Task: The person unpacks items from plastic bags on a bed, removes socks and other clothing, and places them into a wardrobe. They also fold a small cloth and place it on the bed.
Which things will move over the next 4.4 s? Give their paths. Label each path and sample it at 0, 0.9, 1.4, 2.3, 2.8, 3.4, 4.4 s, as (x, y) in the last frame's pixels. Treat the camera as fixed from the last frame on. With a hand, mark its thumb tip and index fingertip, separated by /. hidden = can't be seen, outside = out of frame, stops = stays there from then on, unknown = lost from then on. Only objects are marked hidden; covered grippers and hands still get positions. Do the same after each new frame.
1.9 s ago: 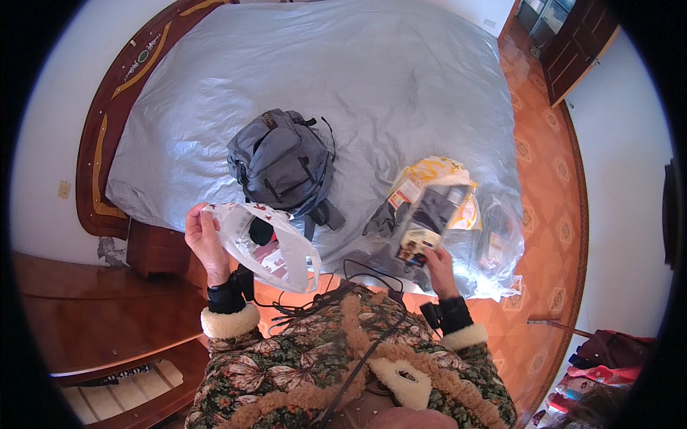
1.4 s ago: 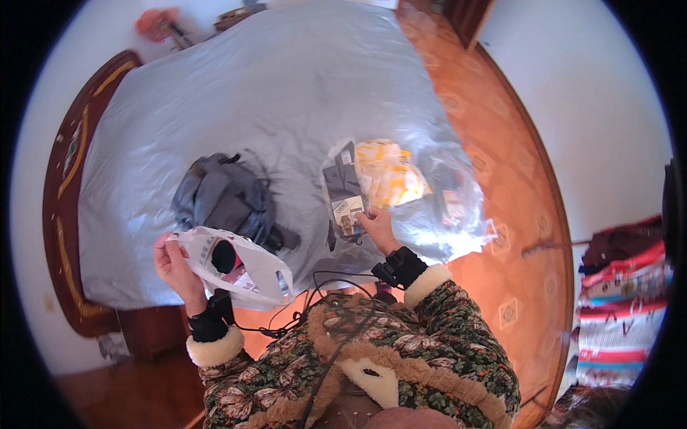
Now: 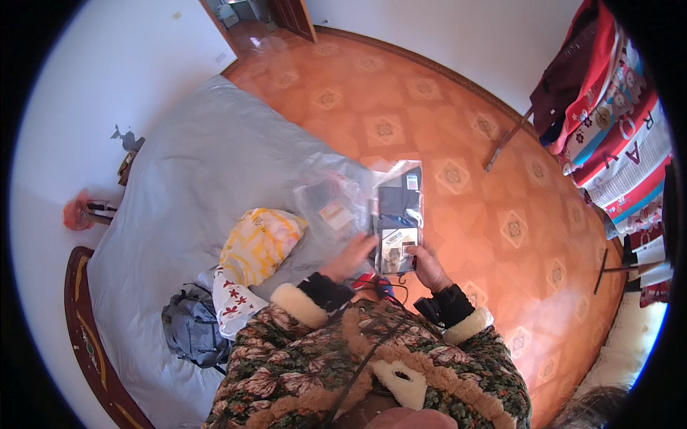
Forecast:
packaged dark socks: (398, 220) (417, 245) (389, 254) (399, 240) (367, 233) (377, 200) (365, 203)
clear plastic bag with red print: (331, 206) (335, 196) (332, 190) (329, 194) (328, 192) (322, 188) (322, 185)
left hand: (376, 234)/(385, 233) (336, 220)/(334, 218) (357, 221)/(351, 207) (313, 209)/(317, 206) (331, 213)/(327, 211) (301, 190)/(301, 194) (303, 186)/(301, 189)
right hand: (413, 249)/(407, 236) (425, 265)/(422, 251) (406, 262)/(395, 253) (417, 253)/(398, 241) (389, 233)/(372, 228) (404, 211)/(386, 205) (391, 204)/(373, 203)

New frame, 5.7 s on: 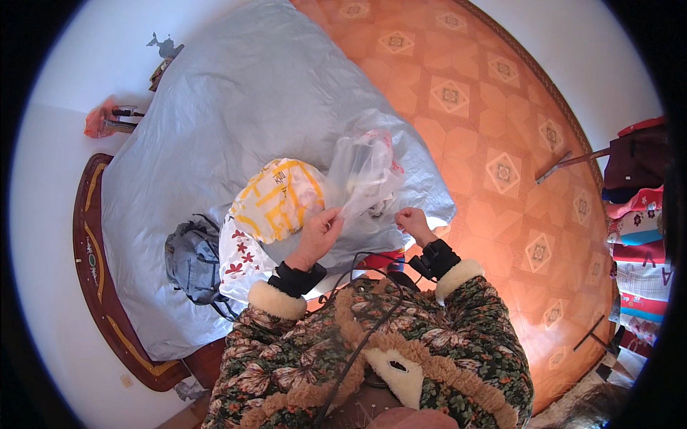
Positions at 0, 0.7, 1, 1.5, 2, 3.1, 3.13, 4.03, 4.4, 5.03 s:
packaged dark socks: (370, 195) (370, 195) (370, 195) (370, 195) (370, 195) (371, 185) (370, 187) (368, 226) (384, 240) (395, 378)
clear plastic bag with red print: (365, 174) (373, 177) (366, 178) (362, 183) (363, 187) (346, 192) (343, 194) (359, 213) (354, 230) (357, 263)
left hand: (341, 221)/(344, 215) (348, 209)/(354, 208) (336, 206)/(341, 206) (325, 210)/(332, 210) (326, 220)/(332, 222) (296, 221)/(300, 212) (291, 222)/(295, 212) (309, 255)/(314, 257) (300, 249)/(302, 252) (311, 270)/(312, 273)
right hand: (393, 216)/(396, 216) (389, 228)/(393, 224) (381, 229)/(385, 228) (379, 234)/(384, 233) (401, 238)/(402, 230) (426, 215)/(426, 211) (426, 212)/(425, 209) (377, 241)/(384, 241) (416, 259)/(418, 260) (470, 375)/(466, 367)

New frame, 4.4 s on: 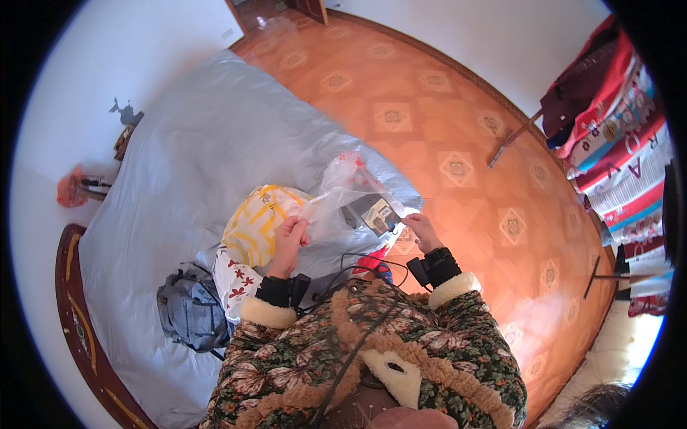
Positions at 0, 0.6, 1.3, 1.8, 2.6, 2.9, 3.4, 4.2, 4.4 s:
packaged dark socks: (370, 213) (428, 279) (342, 274) (348, 260) (408, 246) (384, 217) (382, 211) (366, 221) (357, 218)
clear plastic bag with red print: (347, 193) (356, 219) (333, 230) (333, 218) (355, 209) (369, 203) (386, 191) (356, 203) (350, 208)
left hand: (305, 222)/(306, 225) (318, 236)/(320, 241) (311, 260)/(322, 265) (320, 268)/(327, 258) (327, 234)/(320, 237) (344, 229)/(340, 233) (357, 227)/(358, 225) (325, 215)/(331, 212) (325, 233)/(331, 228)
right hand: (402, 221)/(404, 222) (486, 233)/(480, 230) (361, 214)/(355, 210) (364, 207)/(361, 203) (450, 243)/(447, 241) (409, 225)/(405, 222) (404, 217)/(414, 205) (392, 220)/(391, 224) (386, 213)/(382, 218)

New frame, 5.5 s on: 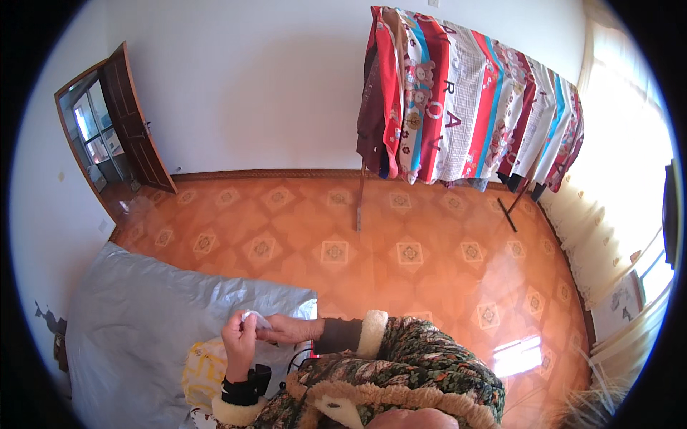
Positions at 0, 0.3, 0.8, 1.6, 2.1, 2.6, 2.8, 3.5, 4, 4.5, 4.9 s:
clear plastic bag with red print: (261, 332) (268, 338) (274, 413) outside outside outside (498, 425) (587, 386) (597, 413) hidden hidden
left hand: (250, 315)/(252, 319) (271, 329)/(263, 333) (257, 372)/(250, 379) outside outside outside outside (592, 393)/(586, 396) unknown
right hand: (257, 330)/(260, 334) (269, 325)/(263, 320) (283, 404)/(266, 397) (249, 417)/(256, 420) outside outside outside (591, 394)/(590, 397) (591, 420)/(586, 425) unknown

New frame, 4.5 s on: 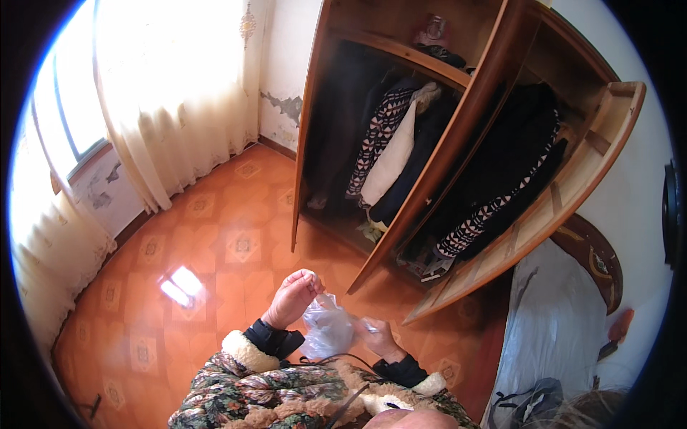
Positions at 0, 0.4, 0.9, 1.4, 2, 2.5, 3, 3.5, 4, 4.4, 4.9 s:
clear plastic bag with red print: (326, 327) (278, 227) (285, 210) (286, 241) (302, 215) (297, 234) (297, 229) (285, 234) (281, 228) (276, 237) (281, 245)
left hand: (306, 275)/(309, 283) (278, 186)/(281, 188) (309, 192)/(318, 197) (302, 227)/(309, 224) (296, 206)/(296, 222) (310, 229)/(314, 225) (306, 224)/(312, 223) (303, 224)/(307, 226) (295, 210)/(299, 210) (289, 217)/(294, 218) (292, 220)/(296, 223)
right hand: (353, 326)/(357, 330) (313, 242)/(311, 243) (306, 205)/(313, 200) (316, 228)/(310, 231) (325, 227)/(325, 224) (309, 226)/(315, 215) (314, 224)/(316, 217) (307, 224)/(310, 223) (298, 227)/(305, 234) (295, 243)/(301, 249) (288, 248)/(306, 232)

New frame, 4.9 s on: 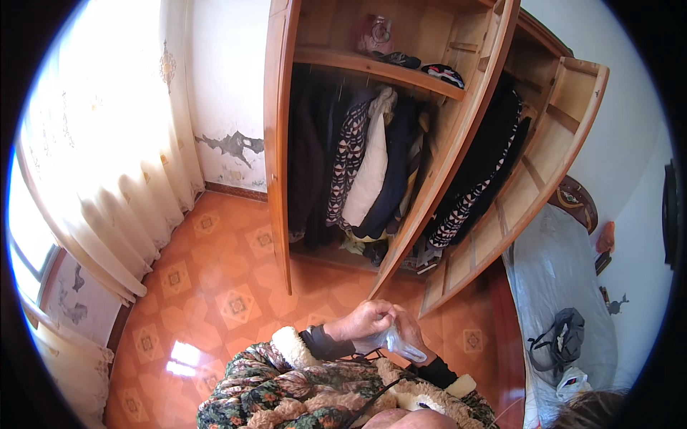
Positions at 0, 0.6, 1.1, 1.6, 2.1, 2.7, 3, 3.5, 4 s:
clear plastic bag with red print: (381, 341) (393, 301) (412, 267) (421, 268) (386, 245) (371, 227) stops
wooden wardrobe door: (278, 139) (278, 139) (311, 148) (282, 129) (252, 124) (246, 99) stops
black garment on a hanger: (325, 161) (325, 161) (325, 161) (325, 161) (325, 161) (325, 161) (325, 161) (330, 137) (333, 147)
left hand: (390, 318)/(392, 317) (311, 218)/(298, 203) (308, 169)/(288, 161) (283, 164)/(274, 164) (250, 170)/(238, 168) (307, 171)/(309, 172) (322, 135)/(307, 130) (328, 139)/(323, 140) (333, 143)/(330, 143)
right hand: (382, 337)/(389, 314) (405, 304)/(410, 295) (422, 262)/(421, 259) (427, 265)/(428, 262) (390, 252)/(393, 242) (380, 224)/(379, 224) (385, 218)/(382, 221) (382, 216)/(380, 219) (379, 222)/(376, 224)

